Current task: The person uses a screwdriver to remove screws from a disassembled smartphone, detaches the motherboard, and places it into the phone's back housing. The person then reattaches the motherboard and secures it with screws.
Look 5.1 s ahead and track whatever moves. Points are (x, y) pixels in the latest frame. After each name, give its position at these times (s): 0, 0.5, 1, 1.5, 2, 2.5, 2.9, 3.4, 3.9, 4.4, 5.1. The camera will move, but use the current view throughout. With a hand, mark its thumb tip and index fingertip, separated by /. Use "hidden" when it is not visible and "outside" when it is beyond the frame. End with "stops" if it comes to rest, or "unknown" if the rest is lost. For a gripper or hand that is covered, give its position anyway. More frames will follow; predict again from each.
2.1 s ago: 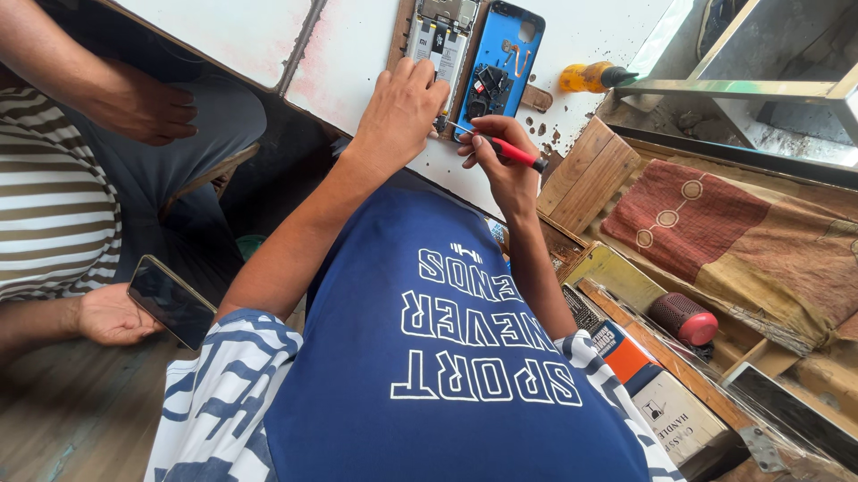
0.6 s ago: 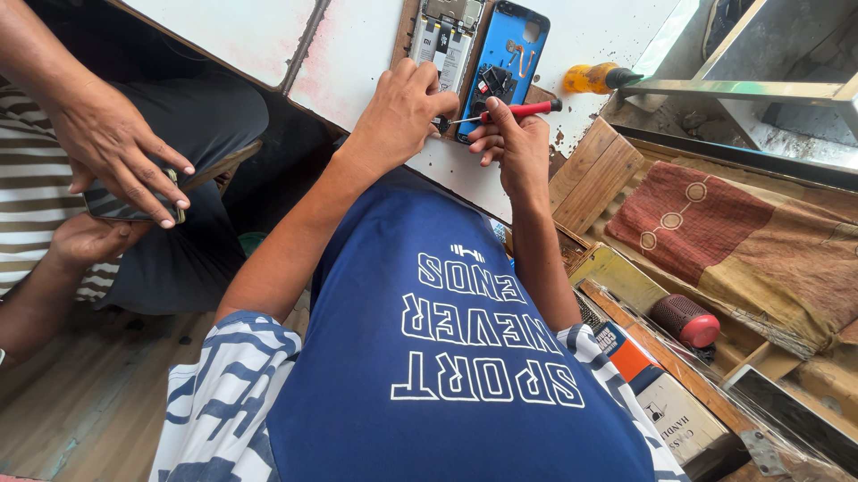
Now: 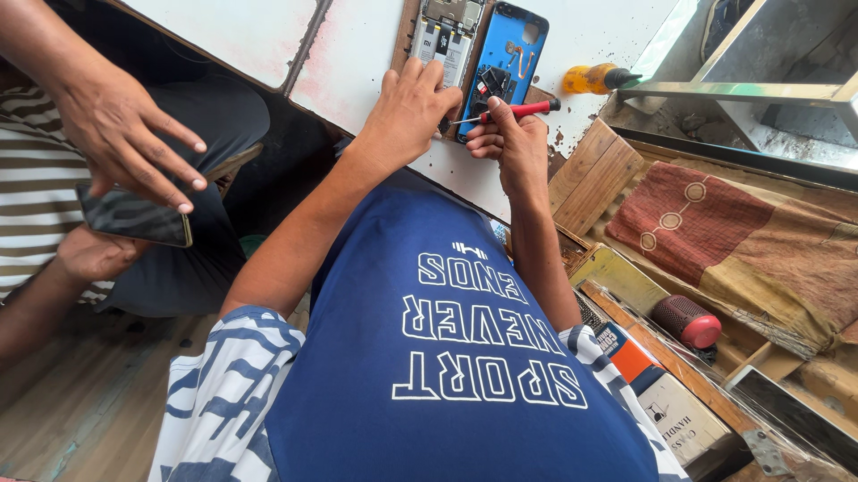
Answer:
red precision screwdriver: (520, 111) (529, 124) (529, 132) (484, 115) (489, 125) (469, 127) (506, 116) (472, 117) (411, 128) (405, 127) (417, 119)
opened smartphone with exposed battery: (444, 51) (445, 51) (444, 47) (446, 48) (447, 51) (451, 50) (439, 73) stops
left hand: (434, 125)/(449, 112) (426, 116)/(447, 102) (426, 116)/(448, 113) (427, 113)/(449, 103) (429, 119)/(445, 118) (434, 122)/(449, 111) (396, 109)/(398, 92) (390, 117)/(391, 105) (333, 83)/(332, 71) (332, 75)/(331, 67) (334, 74)/(332, 67)
right hand: (497, 99)/(483, 118) (506, 110)/(492, 122) (496, 134)/(558, 110) (457, 121)/(506, 112) (473, 126)/(476, 111) (443, 135)/(459, 127) (487, 130)/(535, 95) (457, 121)/(470, 107) (413, 134)/(427, 132) (417, 134)/(426, 137) (423, 130)/(434, 125)

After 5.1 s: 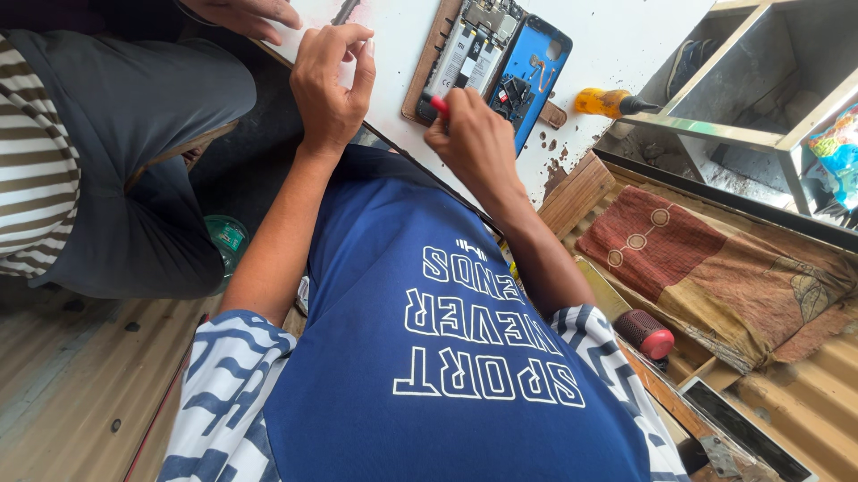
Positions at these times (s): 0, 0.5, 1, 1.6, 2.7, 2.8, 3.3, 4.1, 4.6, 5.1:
red precision screwdriver: (438, 106) (515, 118) (499, 124) (510, 99) (472, 103) (478, 114) (485, 107) (485, 105) (523, 106) (485, 131)
left hand: (370, 44)/(370, 36) (421, 100)/(419, 65) (422, 98)/(431, 59) (414, 81)/(427, 63) (414, 77)/(427, 61) (415, 78)/(428, 61) (442, 122)/(443, 94) (441, 122)/(443, 97) (439, 119)/(442, 89) (432, 118)/(439, 87)
right hand: (443, 117)/(455, 114) (499, 112)/(498, 101) (482, 120)/(495, 87) (482, 105)/(535, 96) (481, 121)/(494, 112) (479, 122)/(497, 112) (486, 115)/(507, 106) (495, 116)/(511, 105) (547, 107)/(553, 94) (456, 134)/(473, 112)

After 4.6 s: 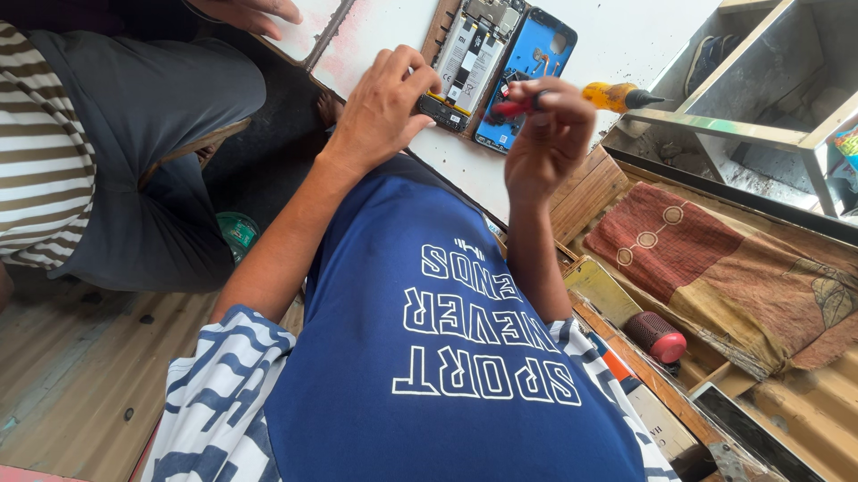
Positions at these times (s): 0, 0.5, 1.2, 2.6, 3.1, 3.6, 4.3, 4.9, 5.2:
red precision screwdriver: (513, 107) (480, 132) (471, 123) (468, 122) (472, 116) (492, 115) (489, 112) (484, 121) (487, 120)
left hand: (432, 120)/(434, 90) (425, 119)/(431, 88) (432, 118)/(434, 101) (432, 111)/(436, 110) (433, 110)/(433, 115) (434, 111)/(434, 114) (435, 112)/(438, 110) (435, 115)/(444, 103) (434, 116)/(444, 101)
right hand: (538, 108)/(543, 96) (450, 135)/(467, 113) (452, 130)/(470, 111) (455, 132)/(471, 111) (456, 127)/(472, 111) (477, 118)/(471, 107) (468, 118)/(471, 112) (455, 136)/(470, 111) (459, 135)/(469, 115)

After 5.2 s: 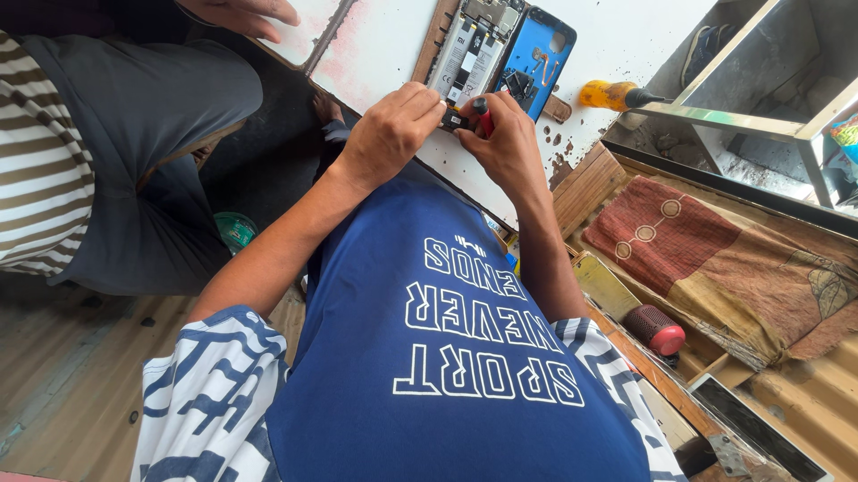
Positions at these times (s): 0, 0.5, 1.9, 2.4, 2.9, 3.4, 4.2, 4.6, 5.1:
red precision screwdriver: (484, 120) (485, 123) (482, 127) (484, 125) (489, 126) (472, 81) (467, 84) (449, 91) (444, 92)
opened smartphone with exposed battery: (469, 60) (471, 60) (467, 58) (468, 56) (463, 55) (453, 47) (454, 43) (452, 34) (453, 44)
small black phone board module: (454, 119) (453, 119) (442, 114) (442, 111) (431, 104) (423, 103) stops
left hand: (431, 117)/(441, 102) (429, 118)/(440, 99) (427, 118)/(431, 82) (430, 119)/(431, 77) (418, 111)/(416, 54) (455, 139)/(400, 70) (447, 123)/(403, 77) stops
right hand: (456, 136)/(466, 115) (459, 133)/(467, 114) (454, 132)/(465, 112) (457, 129)/(466, 109) (467, 116)/(485, 81) (462, 81)/(515, 69) (454, 86)/(498, 73) (453, 101)/(480, 83) (452, 100)/(474, 86)

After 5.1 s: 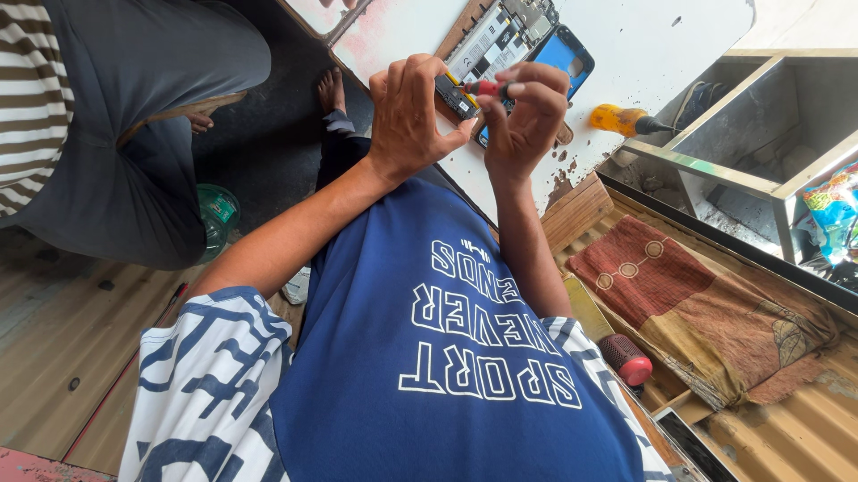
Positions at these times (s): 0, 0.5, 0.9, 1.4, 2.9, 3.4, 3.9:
red precision screwdriver: (485, 88) (484, 84) (484, 85) (485, 80) (479, 65) (473, 68) (476, 72)
right hand: (491, 97)/(515, 87) (491, 99)/(512, 88) (496, 97)/(512, 84) (497, 92)/(513, 77) (500, 73)/(513, 63) (479, 84)/(506, 67) (495, 78)/(511, 69)

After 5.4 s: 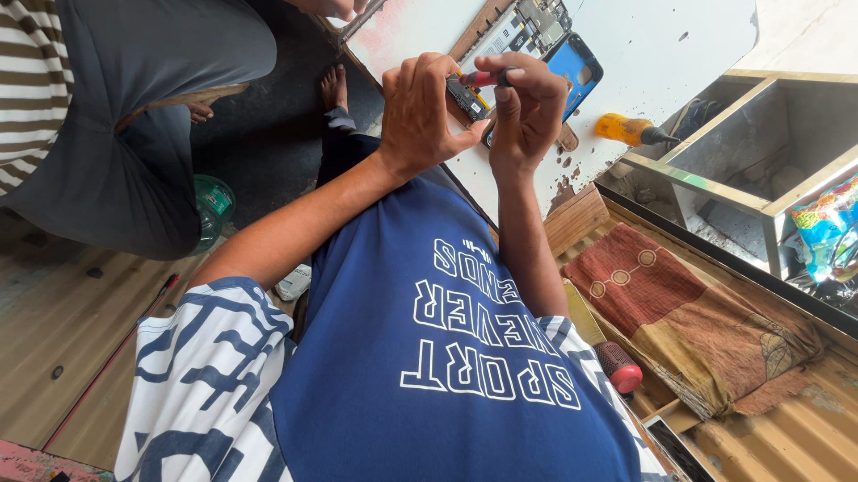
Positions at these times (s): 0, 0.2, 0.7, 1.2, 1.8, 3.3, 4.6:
red precision screwdriver: (480, 79) (485, 80) (508, 117) (492, 110) (499, 110) (487, 138) (558, 155)
opened smartphone with exposed battery: (508, 43) (508, 43) (509, 53) (509, 50) (507, 53) (525, 61) (525, 61)
left hand: (481, 121)/(455, 69) (482, 122)/(456, 70) (490, 123)/(456, 72) (488, 121)/(461, 68) (487, 127)/(460, 71) (438, 104)/(432, 103) (539, 131)/(536, 127)
right hand: (491, 92)/(512, 77) (498, 91)/(519, 79) (480, 107)/(499, 91) (462, 113)/(485, 101) (475, 106)/(489, 102) (477, 124)/(483, 118) (538, 142)/(549, 146)

